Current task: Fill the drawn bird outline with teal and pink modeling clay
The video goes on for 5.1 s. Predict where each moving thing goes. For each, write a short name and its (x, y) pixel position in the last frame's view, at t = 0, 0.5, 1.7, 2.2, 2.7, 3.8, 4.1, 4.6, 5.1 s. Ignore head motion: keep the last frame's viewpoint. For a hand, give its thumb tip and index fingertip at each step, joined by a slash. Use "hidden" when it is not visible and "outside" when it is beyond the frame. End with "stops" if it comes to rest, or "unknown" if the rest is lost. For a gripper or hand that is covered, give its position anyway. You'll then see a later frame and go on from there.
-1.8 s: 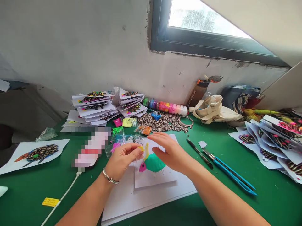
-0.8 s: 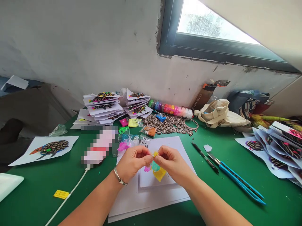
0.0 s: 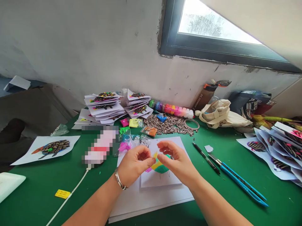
small plastic bag of yellow clay: (155, 161) (154, 156) (151, 170) (151, 170) (151, 169) (140, 150) stops
left hand: (157, 159)/(150, 161) (156, 157)/(155, 149) (156, 156)/(152, 162) (158, 156)/(152, 163) (156, 156)/(151, 162) (143, 142)/(141, 148) stops
right hand: (158, 156)/(158, 150) (161, 153)/(160, 160) (157, 161)/(155, 161) (158, 164)/(154, 159) (160, 162)/(157, 161) (170, 144)/(166, 143) (173, 140)/(172, 147) (171, 142)/(171, 145) (166, 146)/(167, 148)

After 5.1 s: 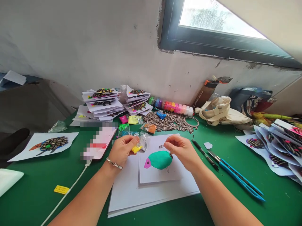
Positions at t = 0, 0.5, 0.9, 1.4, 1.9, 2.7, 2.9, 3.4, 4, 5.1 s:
left hand: (142, 137)/(139, 143) (142, 138)/(139, 144) (141, 138)/(138, 144) (142, 138)/(139, 144) (141, 137)/(138, 144) (140, 138)/(138, 143) (140, 138)/(138, 144) (141, 138)/(138, 144) (147, 144)/(143, 149) (147, 144)/(143, 148)
right hand: (165, 143)/(166, 145) (165, 142)/(165, 144) (163, 144)/(164, 148) (158, 152)/(156, 153) (149, 160)/(144, 163) (150, 162)/(144, 165) (152, 161)/(144, 163) (152, 162)/(145, 166) (151, 163)/(147, 168) (154, 163)/(150, 167)

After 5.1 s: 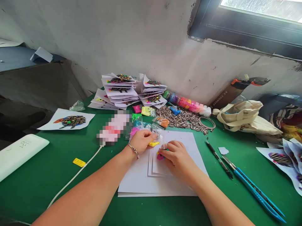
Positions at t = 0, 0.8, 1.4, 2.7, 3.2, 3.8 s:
small plastic bag of yellow clay: (155, 141) (156, 140) (154, 139) (160, 144) (153, 131) (151, 122)
left hand: (160, 135)/(155, 139) (161, 135)/(155, 139) (162, 134)/(156, 137) (165, 135)/(161, 139) (153, 127)/(151, 125) (142, 119)/(141, 118)
right hand: (165, 155)/(160, 159) (172, 152)/(163, 152) (188, 152)/(180, 151) (170, 139)/(168, 142) (166, 124)/(162, 128) (172, 123)/(167, 126)

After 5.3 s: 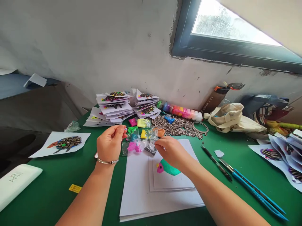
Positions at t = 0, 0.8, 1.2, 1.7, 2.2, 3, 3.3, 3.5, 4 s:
small plastic bag of black clay: (151, 148) (156, 141) (163, 150) (168, 152) (170, 152) (172, 159) (175, 160) (175, 161) (177, 159)
left hand: (124, 126)/(126, 127) (150, 139)/(148, 149) (162, 150)/(160, 154) (166, 154)/(164, 157) (167, 156)/(165, 160) (167, 160)/(166, 169) (167, 160)/(167, 168) (167, 160)/(164, 171) (167, 158)/(170, 162)
right hand: (159, 145)/(158, 152) (162, 148)/(160, 154) (171, 149)/(168, 141) (173, 150)/(171, 151) (167, 159)/(172, 166) (169, 161)/(172, 163) (171, 161)/(170, 164) stops

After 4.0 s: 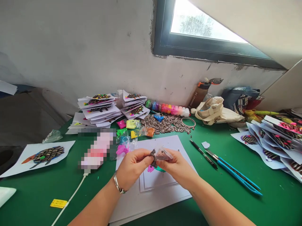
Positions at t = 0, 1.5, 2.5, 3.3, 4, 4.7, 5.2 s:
small plastic bag of black clay: (159, 157) (153, 164) (150, 164) (152, 161) (153, 163) (155, 168) (152, 161)
left hand: (154, 158)/(157, 161) (157, 156)/(154, 159) (156, 156)/(150, 159) (155, 157)/(153, 151) (155, 155)/(151, 155) (160, 159)/(155, 161) (153, 153)/(150, 154)
right hand: (156, 161)/(156, 163) (158, 165)/(164, 166) (157, 168)/(157, 167) (160, 164)/(156, 151) (158, 163)/(156, 161) (162, 166)/(157, 166) (162, 161)/(156, 150)

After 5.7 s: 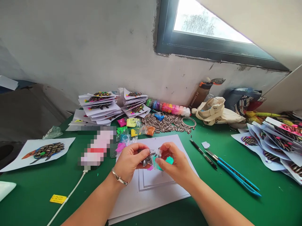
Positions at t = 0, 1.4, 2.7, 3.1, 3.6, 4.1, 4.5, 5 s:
small plastic bag of black clay: (151, 158) (144, 146) (142, 141) stops
left hand: (153, 149)/(149, 150) (143, 143)/(141, 140) (162, 149)/(167, 152) (162, 154)/(162, 153) (161, 150)/(163, 158) (162, 152)/(161, 157) (159, 148)/(161, 158) (162, 151)/(163, 159)
right hand: (158, 160)/(161, 154) (164, 150)/(163, 147) (166, 153)/(158, 140) (161, 155)/(156, 146) (163, 154)/(160, 154) (162, 153)/(157, 150) (160, 155)/(156, 153) (162, 154)/(158, 154)

